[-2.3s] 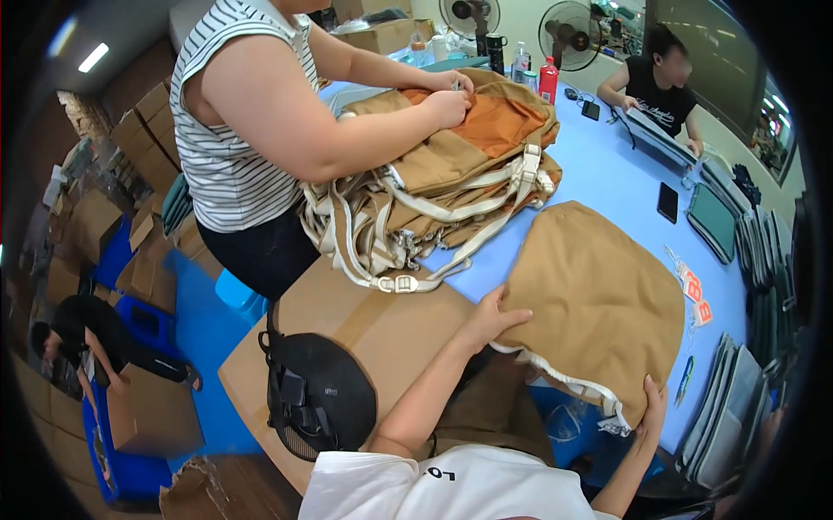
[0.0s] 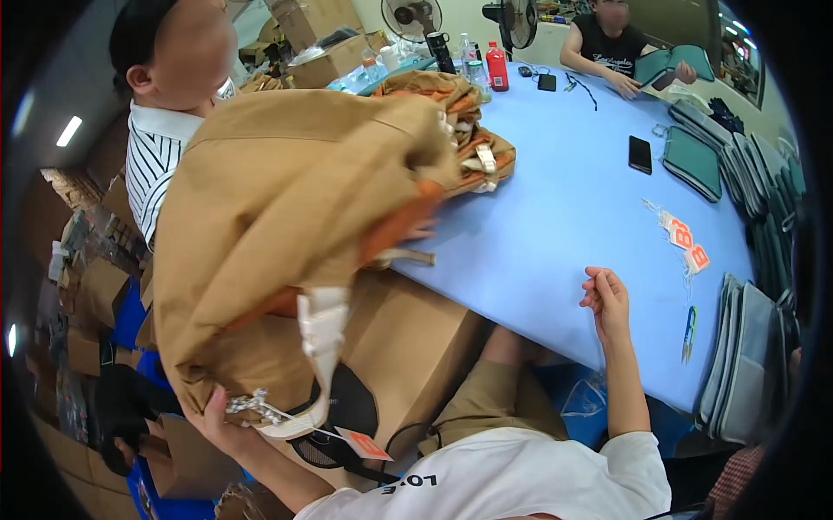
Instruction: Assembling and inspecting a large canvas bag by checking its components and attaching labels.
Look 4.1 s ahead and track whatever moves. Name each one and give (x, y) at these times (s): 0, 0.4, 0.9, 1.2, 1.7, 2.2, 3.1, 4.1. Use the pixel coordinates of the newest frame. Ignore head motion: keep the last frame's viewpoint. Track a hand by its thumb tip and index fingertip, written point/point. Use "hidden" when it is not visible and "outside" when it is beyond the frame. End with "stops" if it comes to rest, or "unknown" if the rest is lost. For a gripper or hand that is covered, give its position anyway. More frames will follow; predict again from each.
tan canvas bag with orange panel: (286, 221) (204, 242) (203, 242) (192, 243) (176, 241) (211, 254) (309, 129) (349, 163)
left hand: (218, 389)/(185, 362) (184, 411)/(164, 392) (195, 423)/(177, 406) (186, 428)/(168, 410) (179, 437)/(165, 420) (187, 417)/(179, 405) (291, 177)/(279, 170) (379, 192)/(360, 172)
right hand: (602, 272)/(588, 272) (631, 270)/(629, 255) (655, 287)/(655, 274) (636, 284)/(632, 271) (628, 284)/(624, 273) (636, 297)/(632, 284) (634, 305)/(634, 293) (626, 313)/(631, 301)

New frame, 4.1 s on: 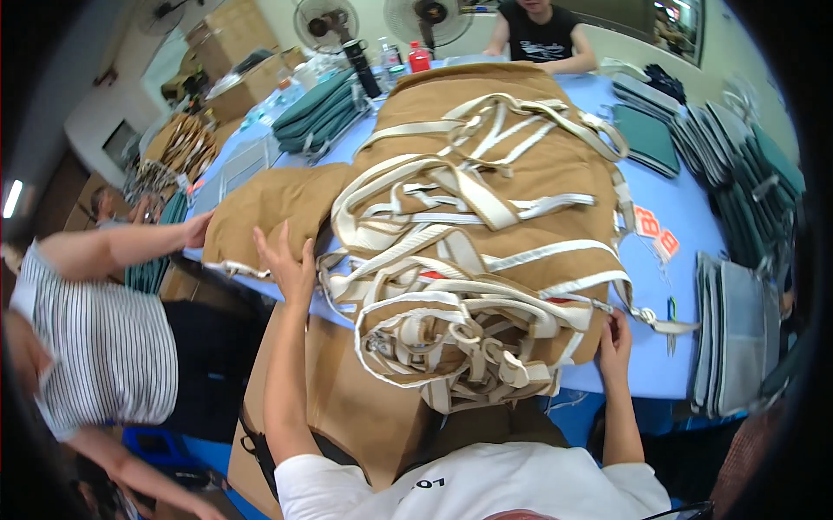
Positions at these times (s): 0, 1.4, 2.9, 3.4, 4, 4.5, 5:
tan canvas bag with orange panel: (271, 214) (273, 252) hidden hidden hidden hidden hidden
tan canvas bag with white straps: (482, 143) (482, 143) (481, 145) (488, 134) (506, 142) (507, 135) (495, 138)
left hand: (310, 242)/(284, 223) (492, 376)/(496, 329) (542, 182)/(530, 185) (519, 178)/(520, 168) (587, 138)/(567, 123) (574, 115)/(556, 113) (548, 91)/(537, 86)
right hand: (604, 322)/(607, 307) (558, 193)/(559, 162) (693, 228)/(696, 193) (666, 278)/(669, 256) (576, 334)/(571, 274) (568, 389)/(552, 387) (631, 278)/(643, 247)

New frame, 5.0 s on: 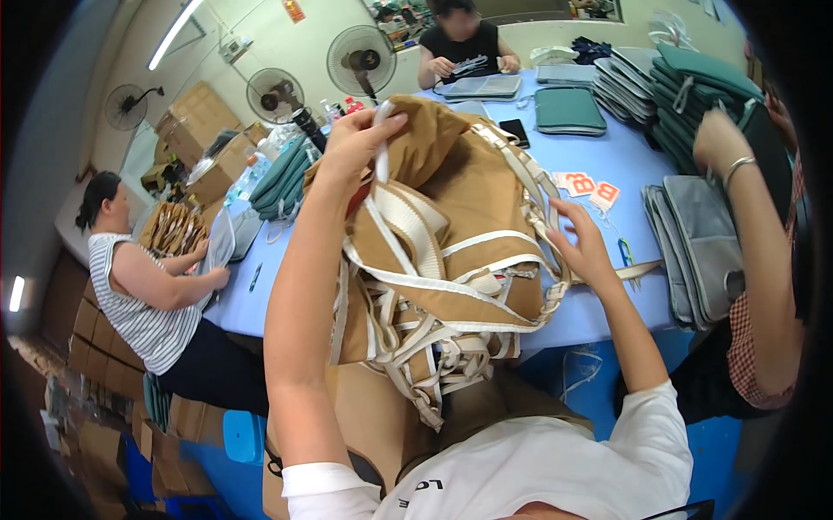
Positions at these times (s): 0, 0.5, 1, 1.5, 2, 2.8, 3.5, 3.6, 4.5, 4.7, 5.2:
tan canvas bag with white straps: (410, 162) (408, 153) (392, 170) (397, 186) (400, 161) (408, 194) (400, 183) (404, 174) (410, 172) (414, 163) (431, 157)
left hand: (402, 119)/(402, 117) (372, 104)/(374, 106) (421, 132)/(424, 139) (403, 258)/(399, 238) (354, 186)/(347, 188) (426, 244)/(407, 241) (396, 244)/(387, 233) (383, 224)/(375, 223) (435, 208)/(413, 228) (445, 220)/(415, 211) (404, 211)/(379, 191)
right hand: (549, 232)/(553, 202) (552, 197)/(554, 183) (442, 280)/(460, 202) (475, 224)/(464, 207) (501, 340)/(511, 287) (415, 364)/(415, 340) (426, 247)/(411, 230) (415, 243)/(405, 224) (390, 200)/(388, 191) (386, 204)/(384, 194) (371, 220)/(365, 210)

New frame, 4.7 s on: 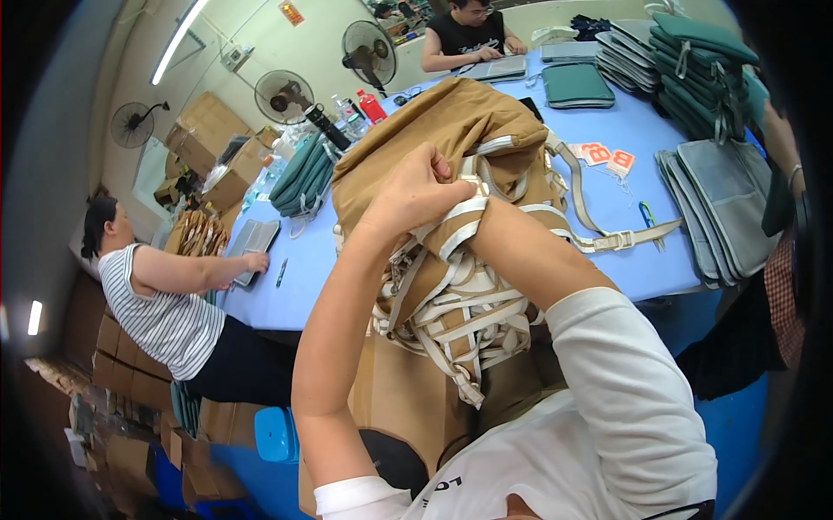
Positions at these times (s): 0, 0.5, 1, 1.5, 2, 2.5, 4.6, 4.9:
tan canvas bag with white straps: (436, 136) (451, 131) (456, 124) (431, 140) (425, 162) (410, 178) (393, 124) (382, 119)
left hand: (474, 182)/(443, 178) (432, 181)/(405, 165) (413, 147)/(397, 137) (418, 214)/(417, 188) (403, 202)/(401, 194) (359, 285)/(343, 280) (360, 317)/(358, 301) (347, 239)/(337, 234)
right hand: (412, 179)/(408, 171) (398, 196)/(390, 187) (435, 199)/(423, 185) (417, 175)/(406, 162) (437, 243)/(432, 224) (439, 232)/(429, 216) (382, 66)/(380, 71) (383, 49)/(377, 52)

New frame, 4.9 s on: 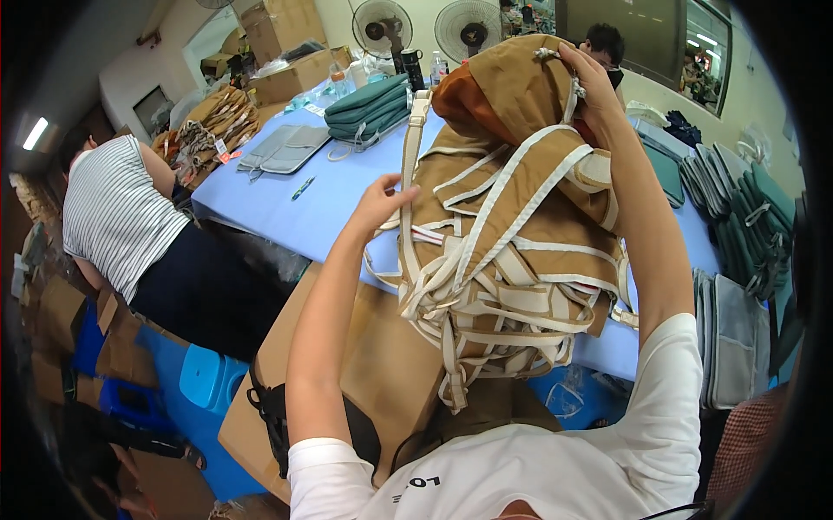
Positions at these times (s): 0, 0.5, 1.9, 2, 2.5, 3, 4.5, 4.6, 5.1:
tan canvas bag with white straps: (521, 101) (552, 89) (579, 165) (578, 162) (577, 162) (590, 157) (541, 158) (550, 153) (543, 158)
left hand: (416, 191)/(401, 180) (453, 172)/(479, 183) (558, 307)/(549, 308) (545, 263)/(533, 260) (532, 213)/(519, 194) (536, 166)/(526, 158) (468, 161)/(473, 150) (488, 164)/(490, 152) (467, 204)/(469, 200)
right hand: (562, 47)/(549, 44) (609, 45)/(591, 39) (572, 273)/(572, 247) (582, 270)/(577, 245) (595, 263)/(589, 243) (566, 289)/(588, 230) (529, 184)/(522, 162) (530, 157)/(522, 137) (524, 159)/(516, 137)

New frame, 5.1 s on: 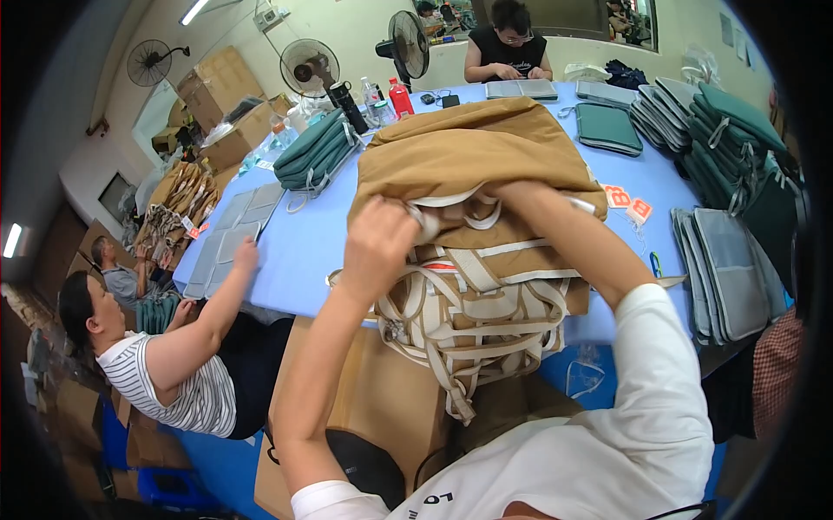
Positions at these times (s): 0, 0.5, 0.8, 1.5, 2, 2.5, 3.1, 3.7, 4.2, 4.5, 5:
tan canvas bag with white straps: (479, 156) (489, 163) (492, 165) (476, 165) (496, 150) (498, 186) (484, 158) (479, 182) (488, 188) stops
left hand: (414, 225)/(414, 221) (420, 260)/(421, 254) (407, 235)/(411, 224) (379, 246)/(383, 236) (390, 228)/(392, 217) (380, 290)/(377, 264) (412, 224)/(432, 190) (371, 286)/(374, 247) (338, 315)/(329, 297) (339, 323)/(330, 305) (346, 345)/(335, 327)
right hand: (463, 162)/(449, 142) (449, 187)/(433, 163) (487, 253)/(470, 223) (524, 172)/(507, 153) (446, 251)/(437, 199) (498, 293)/(489, 258) (497, 231)/(494, 211) (501, 212)/(488, 182) (648, 190)/(645, 195) (645, 211)/(655, 207) (628, 224)/(637, 215)

